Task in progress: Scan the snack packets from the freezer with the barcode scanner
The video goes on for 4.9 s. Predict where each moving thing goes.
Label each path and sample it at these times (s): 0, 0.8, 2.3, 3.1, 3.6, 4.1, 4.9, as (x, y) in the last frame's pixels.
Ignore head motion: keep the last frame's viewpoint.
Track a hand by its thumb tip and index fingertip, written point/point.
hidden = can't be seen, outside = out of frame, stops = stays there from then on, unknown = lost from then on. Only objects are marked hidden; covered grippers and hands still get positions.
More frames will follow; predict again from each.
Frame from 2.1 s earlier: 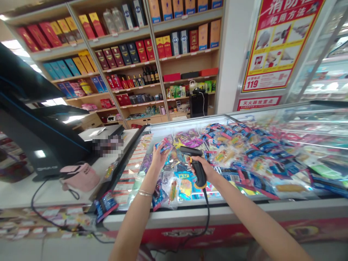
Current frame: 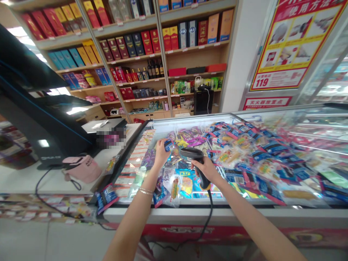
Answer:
black and yellow barcode scanner: (199, 166) (200, 166) (202, 164) (255, 167) (291, 170) (298, 167) (187, 165)
blue-topped snack packet: (172, 147) (173, 148) (173, 148) (231, 144) (232, 147) (227, 148) hidden
blue-topped snack packet: hidden hidden hidden (169, 143) (169, 143) (169, 143) (162, 145)
left hand: (170, 150)/(169, 140) (173, 152)/(172, 142) (172, 151)/(171, 142) (237, 152)/(234, 143) (239, 158)/(235, 146) (228, 148)/(224, 136) (161, 147)/(156, 141)
right hand: (191, 161)/(193, 169) (191, 163)/(192, 170) (195, 158)/(196, 163) unknown

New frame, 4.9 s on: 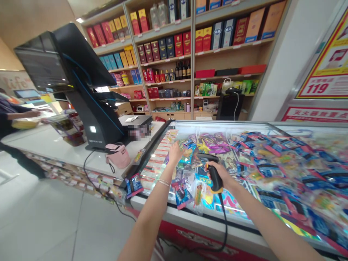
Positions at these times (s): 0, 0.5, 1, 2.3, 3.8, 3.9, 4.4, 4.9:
black and yellow barcode scanner: (214, 172) (215, 172) (217, 171) (220, 171) outside outside outside (232, 186)
blue-topped snack packet: (185, 146) (189, 146) (192, 146) (195, 149) (262, 152) (265, 154) hidden hidden
left hand: (185, 148)/(180, 141) (187, 149)/(183, 141) (186, 151)/(187, 141) (191, 152)/(196, 142) (282, 164)/(275, 154) (281, 164)/(274, 155) (219, 157)/(218, 147) (183, 178)/(184, 171)
right hand: (208, 162)/(208, 166) (208, 162)/(208, 166) (211, 161)/(211, 165) (214, 161)/(214, 165) outside outside (345, 191)/(337, 191) (224, 174)/(223, 178)

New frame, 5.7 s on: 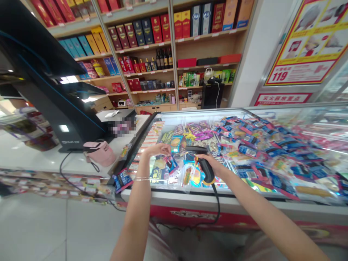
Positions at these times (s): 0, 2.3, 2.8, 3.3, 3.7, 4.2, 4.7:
black and yellow barcode scanner: (204, 165) (206, 167) (267, 168) (314, 177) (309, 180) stops
blue and pink snack packet: (171, 162) hidden (195, 144) (230, 142) (243, 148) stops
right hand: (197, 155)/(197, 160) (197, 161)/(195, 162) (262, 159)/(256, 158) (312, 167)/(305, 166) (306, 168)/(297, 167) stops

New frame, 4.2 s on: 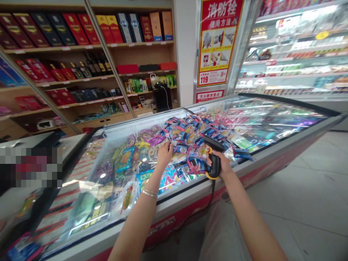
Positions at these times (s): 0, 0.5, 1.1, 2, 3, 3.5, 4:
black and yellow barcode scanner: (215, 159) (214, 158) (216, 161) (162, 185) (159, 192) (162, 187) (207, 158)
blue and pink snack packet: (178, 149) (179, 148) (175, 155) hidden hidden hidden hidden
clear packet with yellow snack: (127, 198) (127, 198) (127, 194) (126, 190) (115, 181) (118, 180) (157, 145)
left hand: (171, 144)/(172, 141) (171, 144)/(172, 140) (148, 138)/(150, 133) (126, 198)/(127, 185) (122, 184)/(120, 169) (124, 182)/(122, 168) (162, 149)/(157, 138)
right hand: (212, 151)/(209, 151) (211, 151)/(209, 152) (212, 152)/(209, 151) (155, 176)/(153, 178) (152, 181)/(152, 187) (157, 176)/(154, 180) (206, 149)/(201, 151)

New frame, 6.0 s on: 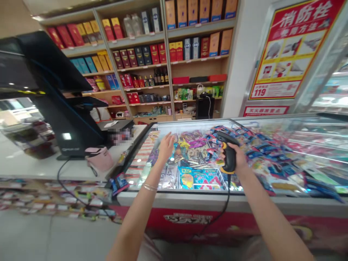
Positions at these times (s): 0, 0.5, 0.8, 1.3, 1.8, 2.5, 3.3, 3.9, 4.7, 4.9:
black and yellow barcode scanner: (229, 152) (185, 152) (185, 153) (185, 153) (187, 153) (189, 153) (189, 154) (190, 154) (186, 157) (183, 157)
clear packet with yellow snack: (154, 136) (151, 137) (153, 135) (155, 138) (162, 137) (168, 139) (170, 143) (170, 144) (160, 147) (161, 146)
left hand: (174, 137)/(176, 136) (153, 144)/(152, 141) (153, 139)/(149, 138) (158, 144)/(158, 143) (161, 142)/(163, 137) (166, 144)/(169, 140) (167, 148)/(171, 142) (167, 148)/(171, 143) (156, 140)/(155, 140) (155, 140)/(157, 140)
right hand: (229, 143)/(224, 146) (181, 145)/(181, 149) (182, 146)/(181, 149) (183, 146)/(181, 150) (185, 146)/(183, 150) (187, 145)/(185, 149) (187, 146)/(187, 150) (187, 146)/(187, 149) (182, 149)/(181, 153) (177, 152)/(180, 155)

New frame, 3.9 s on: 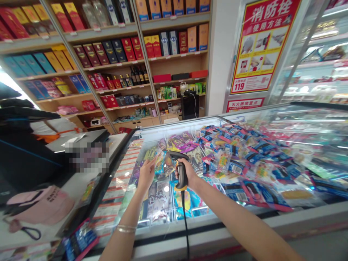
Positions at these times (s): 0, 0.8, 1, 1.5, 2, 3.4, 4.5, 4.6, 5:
black and yellow barcode scanner: (182, 170) (177, 176) (174, 179) (170, 182) (170, 184) (281, 164) (280, 167) (282, 165) (245, 158)
clear packet with yellow snack: (156, 159) (143, 165) (144, 165) (142, 165) (140, 166) (212, 147) (217, 156) (215, 154) hidden
left hand: (152, 165)/(157, 156) (136, 158)/(136, 156) (134, 157)/(138, 156) (134, 157)/(136, 154) (132, 158)/(134, 155) (217, 145)/(206, 136) (216, 150)/(214, 147) (213, 147)/(211, 144) (154, 147)/(157, 145)
right hand: (178, 159)/(178, 164) (171, 166)/(171, 172) (165, 173)/(170, 177) (163, 183)/(167, 187) (163, 184)/(166, 186) (276, 152)/(272, 156) (275, 158)/(274, 161) (277, 157)/(276, 159) (238, 148)/(235, 150)

